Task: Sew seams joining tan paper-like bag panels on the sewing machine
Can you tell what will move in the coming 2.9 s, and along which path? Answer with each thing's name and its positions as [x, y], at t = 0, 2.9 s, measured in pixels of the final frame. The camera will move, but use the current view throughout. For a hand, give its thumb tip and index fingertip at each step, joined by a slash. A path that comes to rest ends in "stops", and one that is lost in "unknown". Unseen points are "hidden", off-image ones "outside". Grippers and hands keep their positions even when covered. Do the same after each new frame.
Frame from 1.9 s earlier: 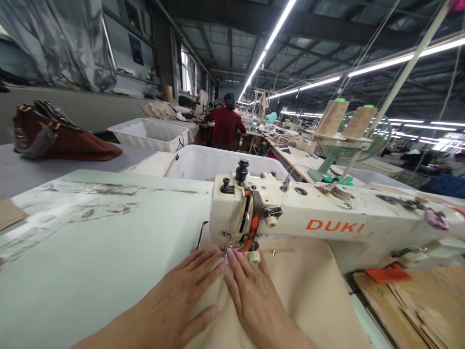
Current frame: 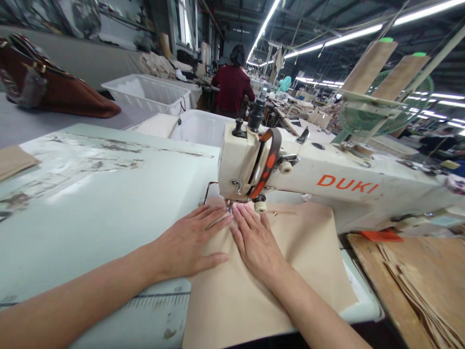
tan rectangular panel with zipper edge: [269, 273] outside
left hand: [227, 259]/[235, 219] outside
right hand: [234, 228]/[233, 207] outside

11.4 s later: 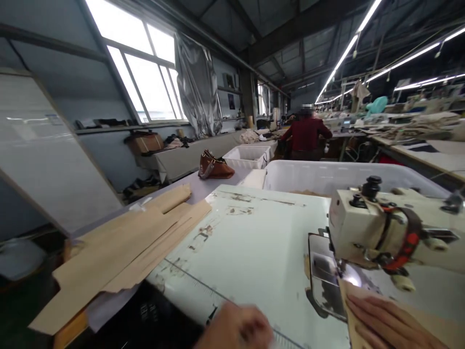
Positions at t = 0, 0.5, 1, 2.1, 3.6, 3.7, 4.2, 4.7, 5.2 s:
tan notched panel with zipper slit: [149, 247] [163, 236] [200, 225] [334, 325] [332, 313] [331, 317] [323, 336] [314, 331] [312, 329]
left hand: [229, 279]/[230, 272] [162, 226]/[158, 226] [220, 220]/[214, 230] [370, 323]/[387, 312] [339, 307]/[343, 282] [337, 303]/[339, 276] [339, 308]/[349, 288] stops

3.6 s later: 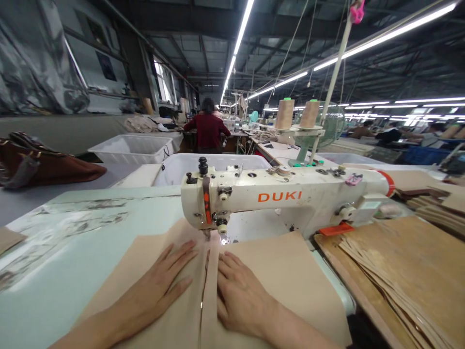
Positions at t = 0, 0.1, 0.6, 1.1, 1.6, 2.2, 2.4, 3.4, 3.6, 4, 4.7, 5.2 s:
tan rectangular panel with zipper edge: [275, 289] [276, 291] [273, 293] [269, 292] [269, 289] [269, 289] [269, 288] [273, 278] [273, 275] [269, 259] [266, 249] [275, 282]
tan notched panel with zipper slit: [149, 291] [152, 295] [137, 321] [127, 325] [126, 324] [127, 328] [128, 325] [143, 288] [141, 291] [147, 263] [151, 253] [142, 322]
left hand: [194, 273]/[201, 249] [194, 270]/[200, 247] [192, 274]/[204, 252] [191, 275]/[201, 251] [191, 276]/[201, 252] [194, 284]/[206, 261] [196, 286]/[206, 261] [198, 292]/[208, 260] [198, 294]/[209, 261] [199, 279]/[209, 249] [201, 273]/[210, 243] [199, 346]/[204, 290]
right hand: [212, 294]/[204, 273] [212, 296]/[204, 279] [215, 294]/[198, 276] [218, 288]/[196, 275] [216, 286]/[198, 273] [219, 287]/[201, 269] [218, 288]/[201, 273] [220, 266]/[208, 260] [221, 266]/[209, 263] [221, 259]/[206, 245] [219, 256]/[208, 239] [239, 333]/[236, 329]

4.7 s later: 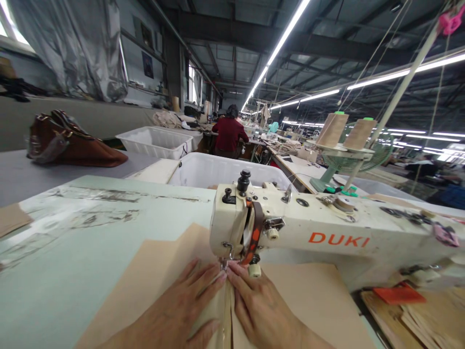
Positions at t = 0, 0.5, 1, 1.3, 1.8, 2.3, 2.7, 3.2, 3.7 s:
tan rectangular panel with zipper edge: [305, 308] outside outside outside outside outside outside outside outside
tan notched panel with zipper slit: [160, 296] outside hidden hidden hidden hidden hidden outside outside
left hand: [212, 321]/[231, 280] outside unknown
right hand: [237, 298]/[225, 270] outside outside outside outside outside outside outside outside

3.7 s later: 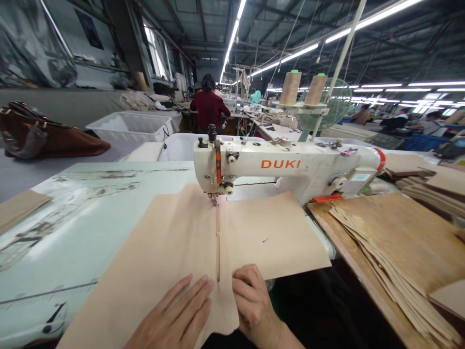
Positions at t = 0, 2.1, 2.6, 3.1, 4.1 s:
tan rectangular panel with zipper edge: [272, 235] [263, 212] [261, 207] [263, 209] [259, 198]
tan notched panel with zipper slit: [163, 267] hidden [172, 218] [170, 220] [175, 201]
right hand: [232, 295]/[227, 310] [225, 221]/[211, 219] [221, 205]/[217, 201] [222, 202]/[220, 201] [229, 206]/[223, 207]

